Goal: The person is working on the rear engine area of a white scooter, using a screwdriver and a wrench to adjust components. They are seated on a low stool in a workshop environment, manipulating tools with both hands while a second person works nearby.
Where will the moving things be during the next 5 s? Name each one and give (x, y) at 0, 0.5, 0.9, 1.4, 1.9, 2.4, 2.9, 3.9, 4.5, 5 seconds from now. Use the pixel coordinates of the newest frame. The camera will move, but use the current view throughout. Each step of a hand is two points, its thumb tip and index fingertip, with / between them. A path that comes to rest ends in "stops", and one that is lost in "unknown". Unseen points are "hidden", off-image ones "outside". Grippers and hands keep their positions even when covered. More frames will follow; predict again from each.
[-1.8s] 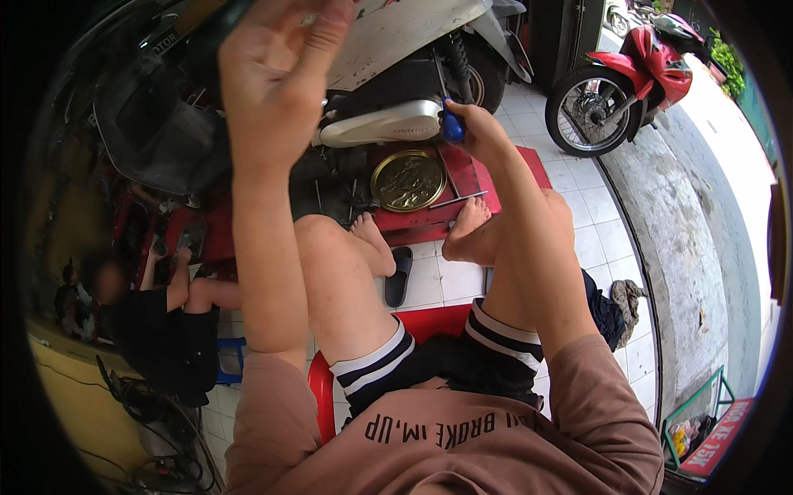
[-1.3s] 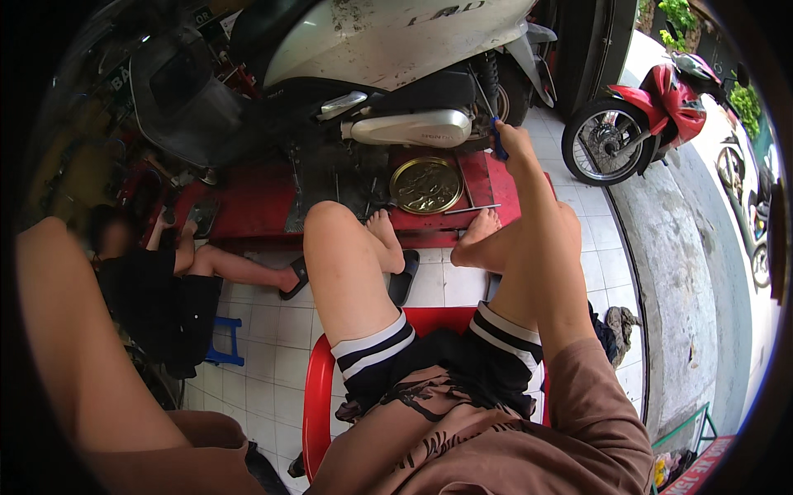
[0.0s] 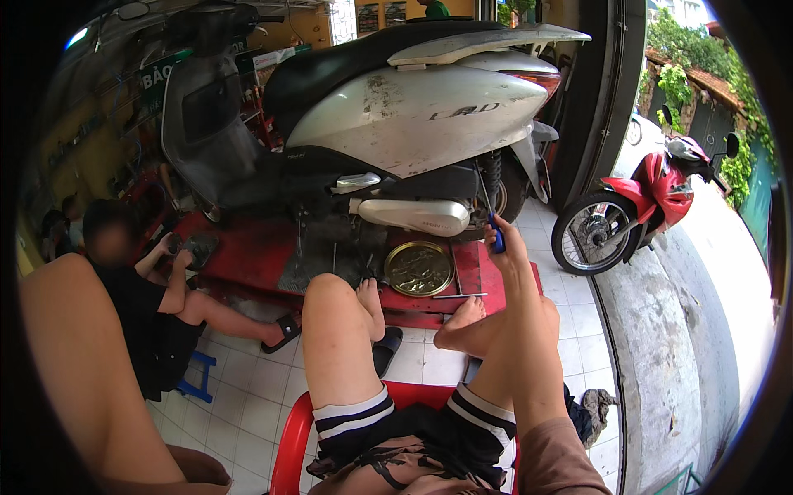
blue-handled screwdriver: (491, 218) (497, 226) (527, 256) (512, 264) (503, 264) (499, 259) (510, 255) (447, 226) stops
left hand: (325, 1)/(324, 12) outside (439, 280)/(438, 280) (441, 281)/(443, 280) (440, 231)/(440, 229) (432, 218)/(434, 217) (412, 211)/(415, 211) (424, 166)/(430, 168) (417, 193)/(420, 197) (428, 192)/(428, 195)
right hand: (495, 213)/(487, 221) (503, 231)/(508, 244) (538, 272)/(544, 279) (529, 277)/(531, 280) (524, 279)/(527, 281) (520, 275)/(524, 272) (517, 269)/(524, 267) (420, 273)/(428, 270) (415, 265)/(416, 261) (424, 255)/(420, 252)

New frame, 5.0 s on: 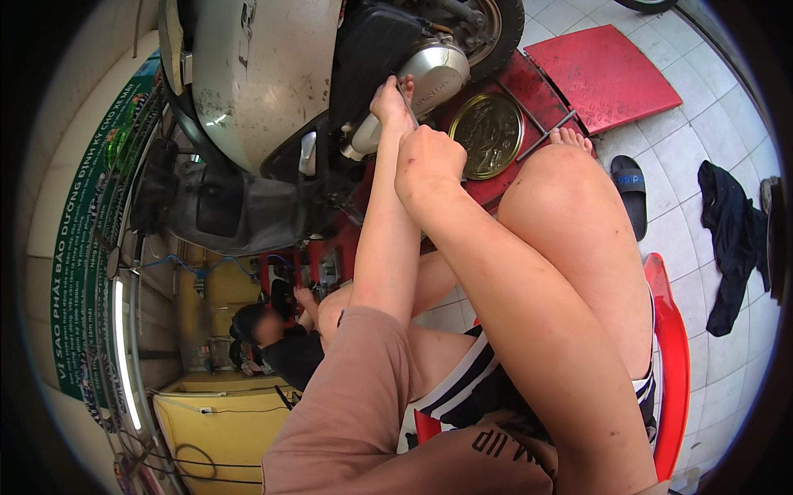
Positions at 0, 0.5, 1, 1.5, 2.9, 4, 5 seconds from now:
blue-handled screwdriver: (410, 111) (406, 110) (423, 108) (452, 87) (445, 116) (428, 123) (424, 121)
left hand: (390, 75)/(396, 76) (395, 80)/(397, 78) (437, 110)/(467, 126) (435, 109)/(456, 118) (462, 104)/(466, 110) (445, 116)/(452, 122) (440, 118)/(453, 119)
right hand: (419, 163)/(417, 160) (430, 151)/(426, 149) (449, 135)/(461, 121) (470, 84)/(482, 91) (448, 163)/(456, 128) (445, 160)/(475, 143) (440, 152)/(479, 155)

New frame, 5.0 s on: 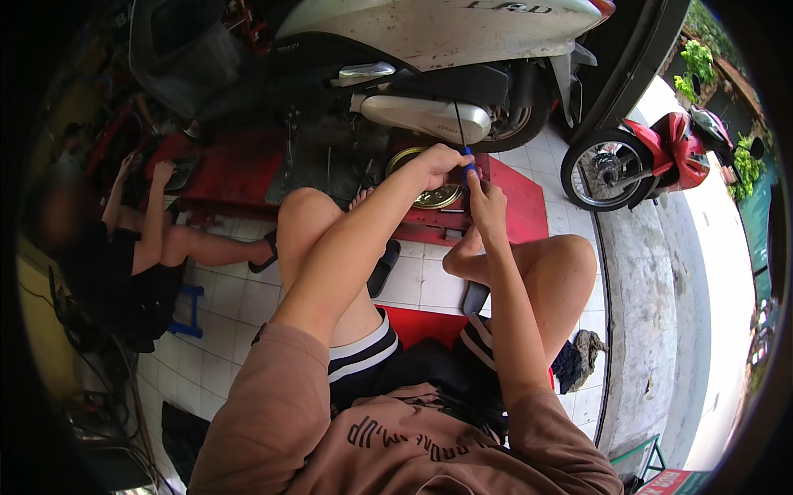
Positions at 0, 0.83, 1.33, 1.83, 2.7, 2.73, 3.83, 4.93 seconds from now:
left hand: (474, 155)/(475, 162) (475, 158)/(473, 160) (475, 161)/(476, 167) (461, 153)/(464, 160) (457, 155)/(466, 165) (457, 155)/(465, 165) (469, 158)/(460, 167) (476, 156)/(483, 162)
right hand: (467, 173)/(474, 194) (469, 174)/(486, 179) (488, 174)/(474, 186) (456, 177)/(466, 185) (465, 175)/(464, 183) (464, 176)/(464, 186) (453, 180)/(472, 191) (483, 169)/(474, 185)

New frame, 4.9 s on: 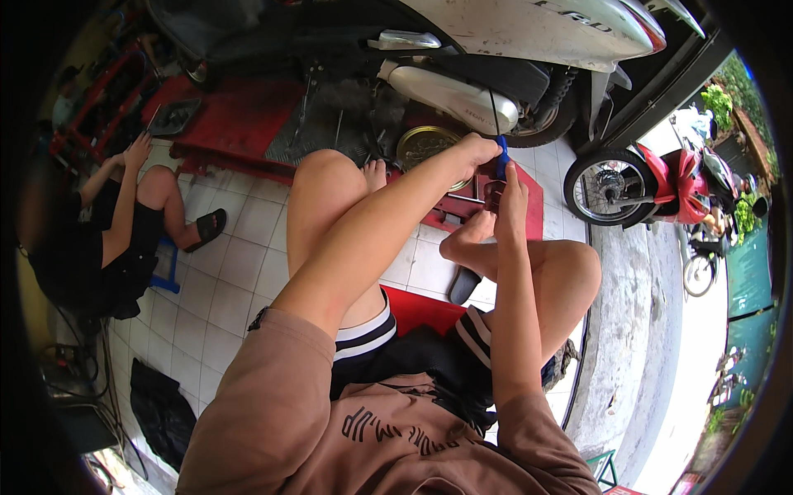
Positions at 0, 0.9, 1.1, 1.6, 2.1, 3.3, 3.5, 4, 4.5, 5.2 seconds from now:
blue-handled screwdriver: (501, 137) (487, 138) (489, 139) (492, 139) (500, 139) (486, 142) (485, 142) (492, 143) stops
left hand: (501, 148)/(506, 156) (494, 151)/(489, 153) (493, 146)/(487, 152) (491, 141)/(497, 149) (501, 139)/(499, 154) (482, 150)/(482, 159) (479, 147)/(478, 156) (485, 149)/(486, 158) (486, 153)/(483, 162) (494, 153)/(487, 162)
right hand: (508, 163)/(494, 177) (483, 164)/(493, 173) (483, 162)/(496, 168) (496, 161)/(488, 167) (513, 154)/(497, 166) (486, 159)/(472, 168) (475, 161)/(473, 162) (488, 158)/(483, 163) (476, 162)/(488, 169) (490, 158)/(482, 170)

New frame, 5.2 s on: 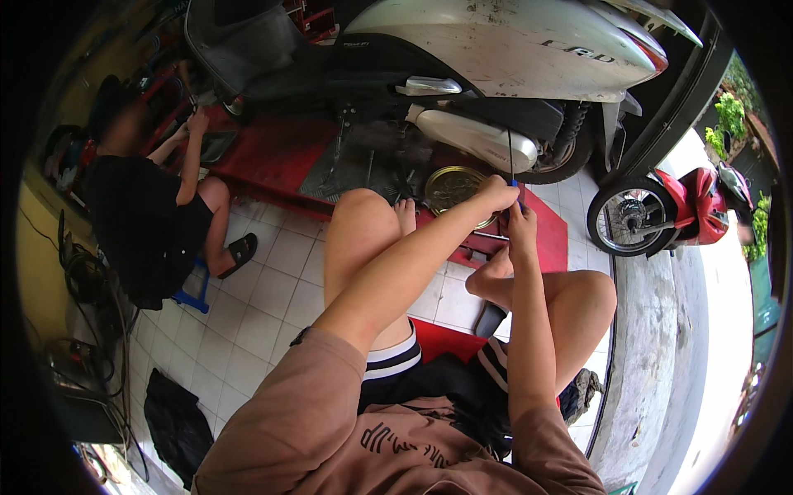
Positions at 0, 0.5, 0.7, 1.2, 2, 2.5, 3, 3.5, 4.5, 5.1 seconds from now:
blue-handled screwdriver: (513, 181) (513, 180) (513, 181) (509, 183) (539, 201) (520, 202) hidden hidden hidden (469, 250)
left hand: (516, 190)/(509, 198) (518, 192)/(509, 202) (518, 192)/(508, 199) (519, 192)/(506, 195) (492, 152)/(482, 146) (495, 170)/(494, 185) (459, 230)/(460, 237) (467, 252)/(470, 260) (463, 247)/(471, 256) (479, 258)/(481, 269)
right hand: (511, 195)/(504, 206) (502, 203)/(513, 207) (501, 203)/(512, 205) (500, 204)/(507, 208) (535, 201)/(543, 200) (538, 209)/(541, 209) (471, 260)/(472, 252) (468, 268)/(468, 269) (464, 281)/(470, 281) (471, 277)/(479, 279)

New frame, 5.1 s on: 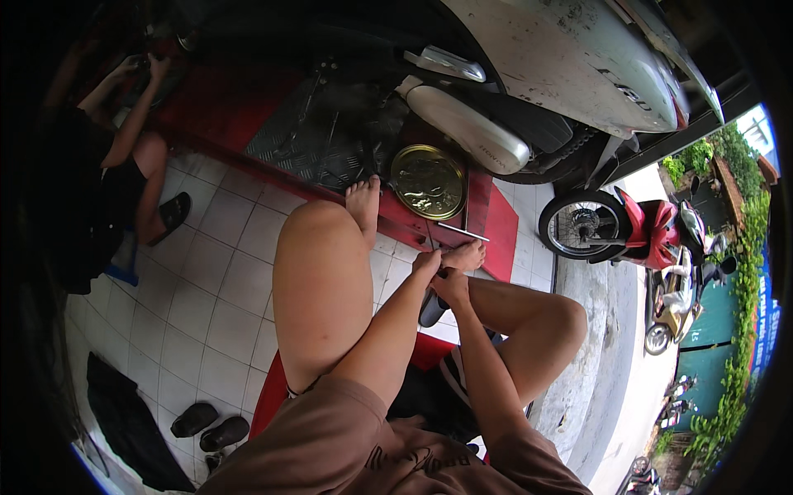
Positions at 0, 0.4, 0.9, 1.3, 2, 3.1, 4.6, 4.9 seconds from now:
blue-handled screwdriver: (431, 241) (448, 232) (444, 234) (440, 237) (421, 205) (410, 195) stops
metal T-handle wrench: (465, 217) (465, 217) (465, 217) (465, 217) (464, 200) (584, 223) (458, 161) (443, 132)
left hand: (437, 248)/(437, 259) (451, 244)/(447, 251) (452, 246)/(448, 245) (451, 261)/(440, 242) (433, 226)/(417, 201) (497, 228)/(491, 210) (440, 198)/(425, 195) (436, 172)/(439, 181)
right hand: (431, 271)/(438, 273) (446, 264)/(451, 263) (454, 252)/(448, 250) (462, 243)/(458, 244) (463, 222)/(466, 221) (602, 263)/(599, 270) (444, 142)/(443, 149) (429, 132)/(425, 132)

